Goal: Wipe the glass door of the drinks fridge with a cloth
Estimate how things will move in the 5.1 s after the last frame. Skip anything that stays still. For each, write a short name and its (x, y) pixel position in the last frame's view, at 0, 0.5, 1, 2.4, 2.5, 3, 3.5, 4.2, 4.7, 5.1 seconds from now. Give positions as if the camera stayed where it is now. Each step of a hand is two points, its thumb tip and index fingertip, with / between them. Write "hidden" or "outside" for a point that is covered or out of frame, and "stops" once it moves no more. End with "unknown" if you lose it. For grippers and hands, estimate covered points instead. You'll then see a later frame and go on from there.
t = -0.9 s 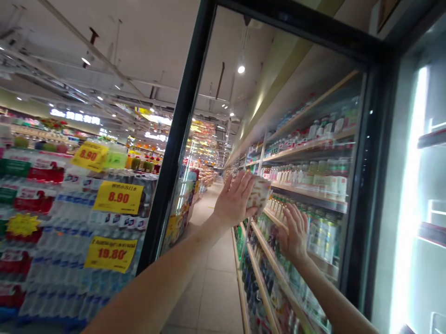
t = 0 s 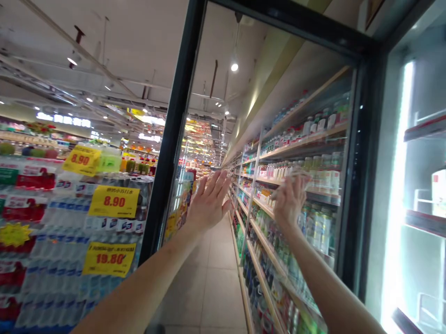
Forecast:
small pale patterned cloth: (295, 183) (279, 192) (286, 199) (288, 235) (275, 240) (311, 244) (303, 238) (312, 231) (292, 221) (273, 220)
left hand: (229, 199)/(231, 178) (235, 200)/(231, 178) (242, 214)/(244, 194) (237, 244)/(240, 226) stops
right hand: (282, 194)/(287, 177) (274, 211)/(277, 192) (277, 217)/(278, 199) (275, 254)/(280, 236) (273, 258)/(273, 241) (293, 258)/(303, 242) (283, 255)/(293, 240) (292, 243)/(303, 228) (282, 234)/(286, 216) (274, 233)/(270, 216)

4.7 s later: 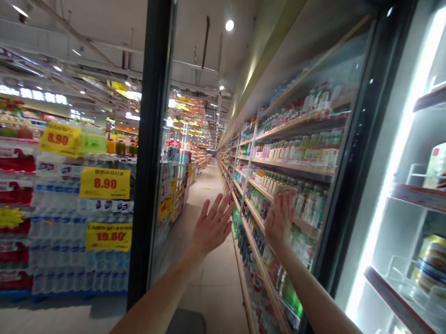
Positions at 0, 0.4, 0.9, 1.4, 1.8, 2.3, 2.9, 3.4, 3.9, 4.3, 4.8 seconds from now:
small pale patterned cloth: (286, 197) (268, 196) (293, 180) (272, 176) (277, 167) (308, 145) (267, 116) (229, 137) (262, 109) (245, 122) (232, 165)
right hand: (275, 208)/(281, 192) (268, 208)/(265, 192) (274, 198)/(279, 181) (267, 191)/(269, 174) (275, 181)/(274, 164) (293, 155)/(299, 138) (260, 134)/(259, 112) (234, 154)/(219, 139) (251, 138)/(246, 117) (234, 152)/(228, 133) (234, 182)/(223, 169)

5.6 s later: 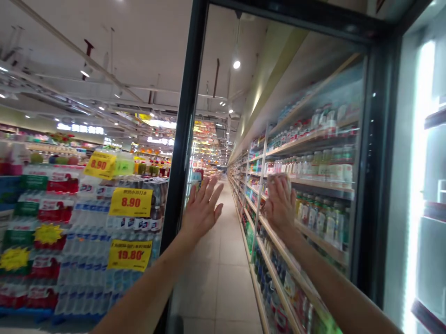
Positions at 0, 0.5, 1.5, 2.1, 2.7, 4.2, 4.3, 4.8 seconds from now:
small pale patterned cloth: (279, 184) (266, 195) (262, 199) (300, 191) (295, 202) (297, 192) (267, 204) (283, 188)
left hand: (220, 202)/(223, 184) (226, 203)/(223, 185) (231, 209)/(231, 189) (239, 215)/(240, 195) (238, 213)/(239, 194) unknown
right hand: (263, 203)/(265, 184) (261, 210)/(260, 192) (259, 214)/(256, 196) (285, 206)/(289, 189) (286, 216)/(288, 198) (281, 209)/(285, 192) (267, 217)/(262, 200) (269, 206)/(271, 188)

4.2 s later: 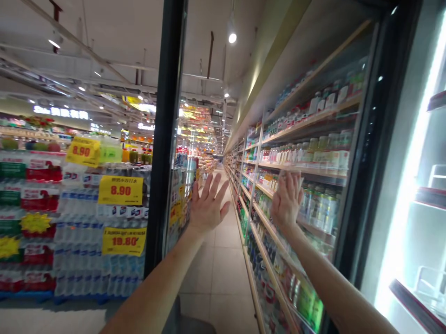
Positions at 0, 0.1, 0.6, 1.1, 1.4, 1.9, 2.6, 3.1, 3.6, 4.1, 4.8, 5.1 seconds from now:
small pale patterned cloth: (291, 179) (259, 192) (276, 175) (255, 160) (205, 218) (224, 229) (238, 262) (257, 241) (302, 229) (304, 243) (295, 237) (273, 242)
right hand: (274, 197)/(278, 179) (259, 204)/(254, 187) (261, 193)/(263, 175) (242, 180)/(242, 160) (208, 235)/(192, 228) (224, 257)/(213, 246) (241, 274)/(229, 261) (250, 260)/(244, 243) (283, 242)/(291, 226) (283, 252)/(291, 236) (286, 250)/(288, 232) (271, 254)/(272, 237)

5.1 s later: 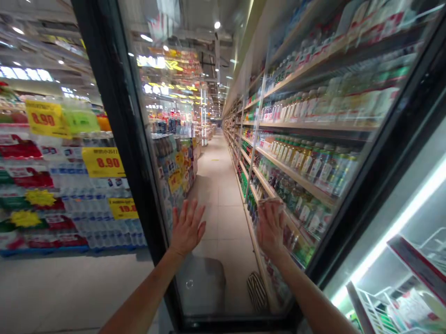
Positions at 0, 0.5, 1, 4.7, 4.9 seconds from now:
small pale patterned cloth: (271, 207) (271, 190) (275, 174) (202, 198) (200, 206)
left hand: (205, 220)/(204, 207) (205, 219)/(204, 205) (204, 219)/(205, 203) (169, 236)/(169, 232) (169, 234)/(173, 225)
right hand: (268, 218)/(270, 202) (258, 205)/(256, 188) (254, 196)/(254, 178) (200, 212)/(190, 202) (190, 221)/(182, 211)

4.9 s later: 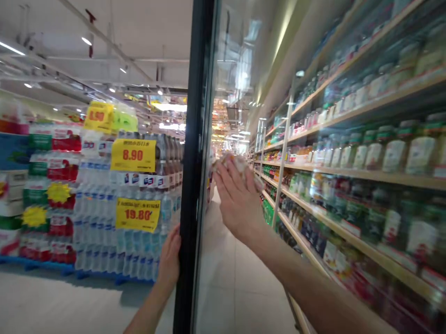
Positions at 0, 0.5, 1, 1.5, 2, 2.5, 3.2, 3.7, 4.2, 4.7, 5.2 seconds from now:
small pale patterned cloth: (238, 172) (276, 168) outside outside outside outside (326, 265) (329, 283) (283, 298) (312, 286) (248, 291)
left hand: (177, 232)/(184, 224) (225, 243)/(222, 207) (259, 240)/(255, 208) (304, 256)/(304, 223) (320, 273)/(326, 238) (320, 288)/(325, 247) (253, 312)/(258, 280) (243, 313)/(246, 279) (240, 313)/(243, 287) (221, 328)/(224, 306) outside/(208, 321)
right hand: (219, 196)/(208, 176) (252, 196)/(250, 163) (421, 215)/outside (430, 256)/(437, 220) (438, 255)/(435, 216) (423, 277)/(428, 235) (303, 295)/(299, 259) (294, 305)/(293, 270) (294, 329)/(282, 295) (270, 318)/(263, 285) (247, 326)/(235, 296)

